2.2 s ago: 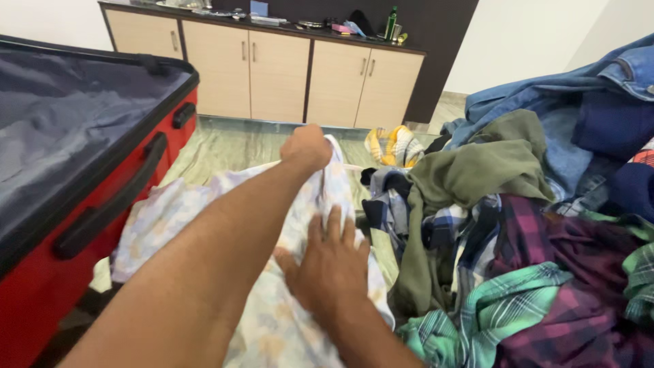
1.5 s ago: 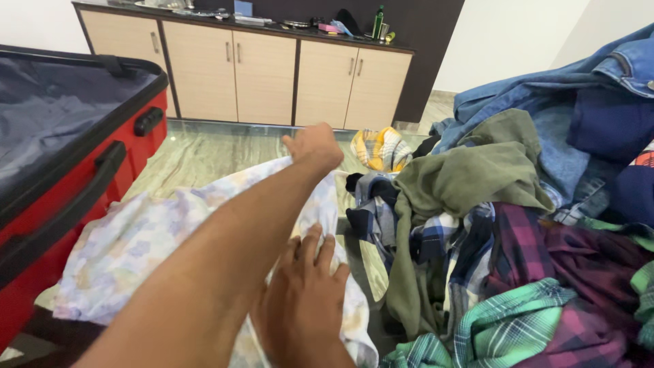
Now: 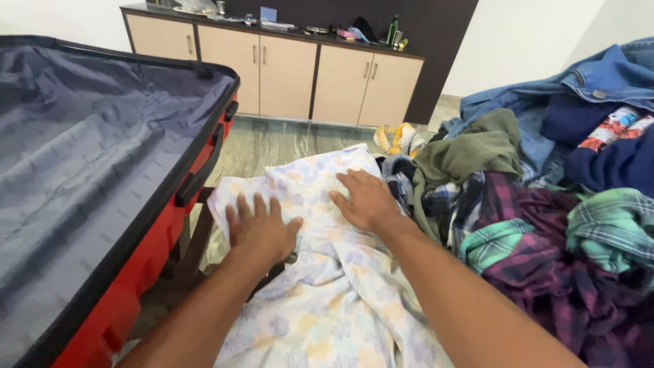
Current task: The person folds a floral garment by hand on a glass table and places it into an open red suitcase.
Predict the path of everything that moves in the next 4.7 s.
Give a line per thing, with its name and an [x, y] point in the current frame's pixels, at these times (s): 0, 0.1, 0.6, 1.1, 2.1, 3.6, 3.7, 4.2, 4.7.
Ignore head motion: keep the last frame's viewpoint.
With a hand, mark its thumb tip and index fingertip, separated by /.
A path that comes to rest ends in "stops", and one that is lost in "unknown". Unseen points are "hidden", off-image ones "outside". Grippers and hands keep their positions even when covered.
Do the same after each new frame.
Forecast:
white pastel floral shirt: [325, 281] [325, 274] [318, 248] [329, 257] [339, 279] [303, 278] [302, 279] [303, 280] [325, 277]
left hand: [298, 220]/[272, 194] [298, 223]/[270, 198] [296, 191]/[279, 175] [319, 191]/[308, 178] [361, 249]/[333, 255] [252, 242]/[245, 231] [244, 245]/[229, 219] [349, 253]/[335, 235] [364, 228]/[326, 207]
right hand: [330, 194]/[338, 173] [321, 194]/[331, 166] [323, 185]/[351, 167] [327, 193]/[339, 182] [382, 284]/[391, 279] outside outside outside/[383, 361] [434, 356]/[431, 339]

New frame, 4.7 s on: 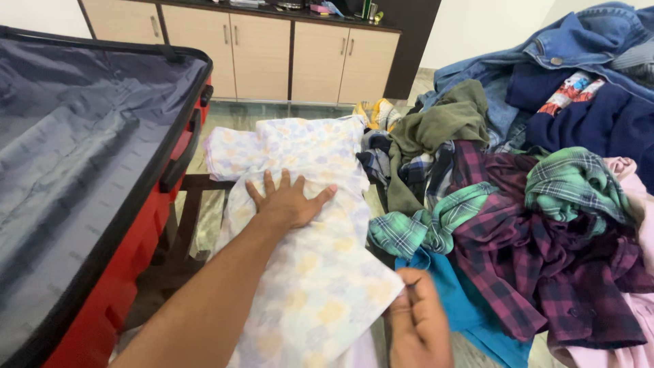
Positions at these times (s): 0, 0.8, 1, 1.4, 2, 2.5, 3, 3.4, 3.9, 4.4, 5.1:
white pastel floral shirt: [301, 237] [297, 245] [298, 246] [303, 247] [293, 247] [287, 247] [295, 240] [287, 240] [287, 239] [292, 260] [303, 277]
left hand: [334, 192]/[300, 177] [283, 224]/[263, 220] [272, 222]/[250, 218] [256, 221]/[221, 210] [241, 214]/[205, 201] [364, 267]/[334, 272] [360, 332]/[353, 340] [354, 303]/[347, 330] [346, 277]/[308, 317] [324, 273]/[307, 235] [320, 264]/[302, 233]
right hand: [396, 291]/[393, 277] [367, 301]/[376, 291] [386, 319]/[383, 309] outside/[405, 347] outside outside outside [357, 341]/[366, 331] [361, 354]/[363, 318] outside outside

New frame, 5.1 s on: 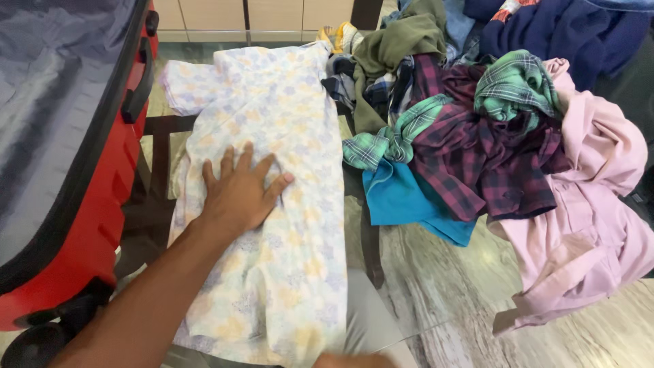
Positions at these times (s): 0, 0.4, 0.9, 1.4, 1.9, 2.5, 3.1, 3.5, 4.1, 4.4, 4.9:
white pastel floral shirt: [271, 184] [266, 185] [267, 183] [282, 175] [272, 167] [277, 169] [269, 155] [260, 148] [254, 141] stops
left hand: [287, 177]/[268, 154] [261, 165]/[230, 147] [262, 170]/[224, 149] [309, 209]/[249, 186] [273, 183]/[229, 159] [259, 125]/[189, 118] [247, 120]/[194, 108] [222, 122]/[165, 123] [184, 128]/[140, 129] [192, 129]/[142, 131] [176, 126]/[137, 130]
right hand: [321, 346]/[321, 331] [279, 148]/[291, 135] [279, 164]/[296, 129] [286, 143]/[303, 127] [254, 126]/[281, 101] [269, 138]/[303, 113] [255, 93]/[279, 69] [249, 98]/[276, 74] [182, 84]/[185, 63] [172, 121]/[191, 88] [171, 122]/[182, 91]

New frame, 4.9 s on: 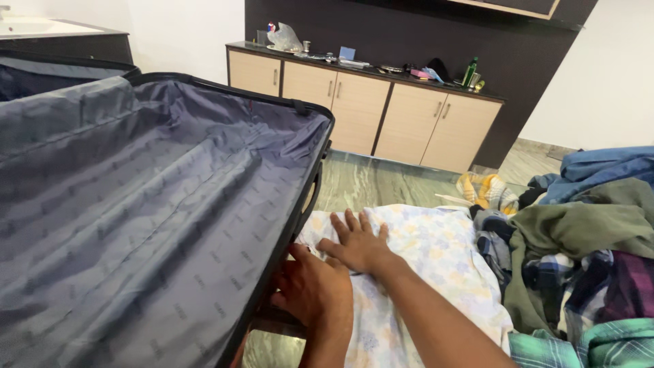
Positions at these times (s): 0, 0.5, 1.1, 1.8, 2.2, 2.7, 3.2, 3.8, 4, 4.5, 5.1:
white pastel floral shirt: [404, 296] [400, 288] [403, 282] [401, 277] [399, 273] [399, 281] [408, 291] [404, 298] [401, 294] [401, 315] [412, 351]
left hand: [329, 260]/[294, 252] [321, 256]/[292, 251] [321, 267]/[290, 256] [317, 263]/[284, 253] [312, 262]/[293, 248] [328, 263]/[312, 231] [349, 246]/[331, 241] [342, 265]/[330, 262] [340, 256]/[324, 258] [344, 262]/[329, 261] [359, 276]/[345, 252]
right hand: [320, 246]/[335, 215] [292, 243]/[306, 236] [327, 216]/[322, 218] [289, 230]/[290, 211] [303, 222]/[301, 216] [340, 199]/[338, 201] [364, 225]/[370, 210] [325, 237]/[348, 215] [322, 234]/[346, 211] [320, 231]/[349, 212] [358, 228]/[357, 228]

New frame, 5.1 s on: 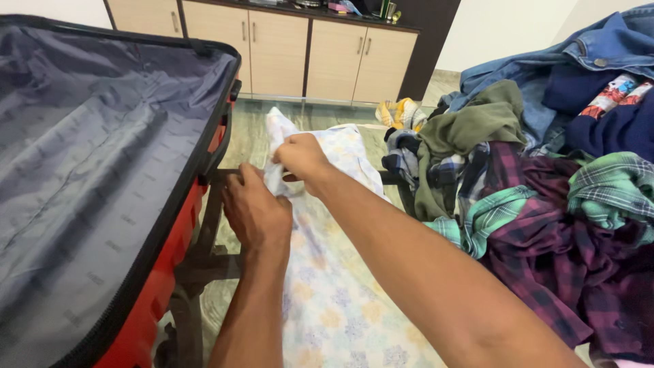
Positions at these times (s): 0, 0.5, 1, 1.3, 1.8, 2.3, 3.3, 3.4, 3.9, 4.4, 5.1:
white pastel floral shirt: [337, 250] [336, 240] [328, 225] [330, 209] [325, 193] [315, 199] [327, 230] [321, 228] [324, 231] [323, 217] [315, 202]
left hand: [280, 198]/[261, 178] [316, 218]/[283, 214] [309, 192]/[291, 172] [307, 192]/[287, 171] [307, 165]/[292, 146] [296, 167]/[280, 159] [282, 189]/[268, 165] [301, 206]/[277, 192] [293, 180]/[284, 168] [312, 169]/[295, 156] [307, 166]/[292, 141]
right hand: [274, 156]/[275, 157] [318, 166]/[324, 163] [284, 161]/[296, 134] [279, 160]/[295, 140] [286, 137]/[301, 123] [301, 154]/[304, 149] [282, 274]/[275, 275] [288, 302]/[293, 295] [244, 296]/[274, 245] [315, 204]/[327, 195] [311, 169]/[326, 152]

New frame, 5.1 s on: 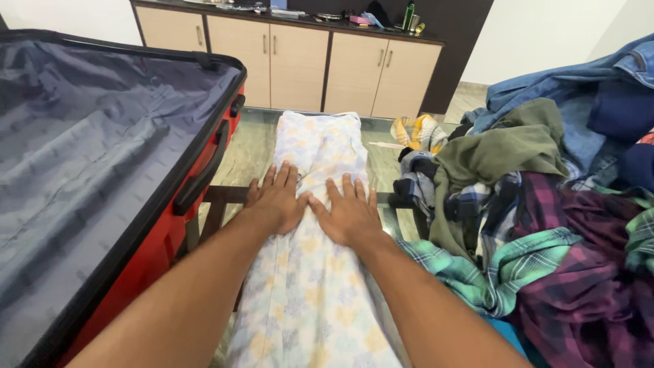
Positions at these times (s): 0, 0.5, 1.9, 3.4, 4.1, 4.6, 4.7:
white pastel floral shirt: [315, 235] [322, 259] [327, 316] [309, 310] [304, 313] [309, 310] [310, 309]
left hand: [307, 194]/[293, 164] [323, 227]/[286, 190] outside outside outside outside outside
right hand: [310, 199]/[331, 178] [365, 225]/[385, 204] outside outside outside outside outside

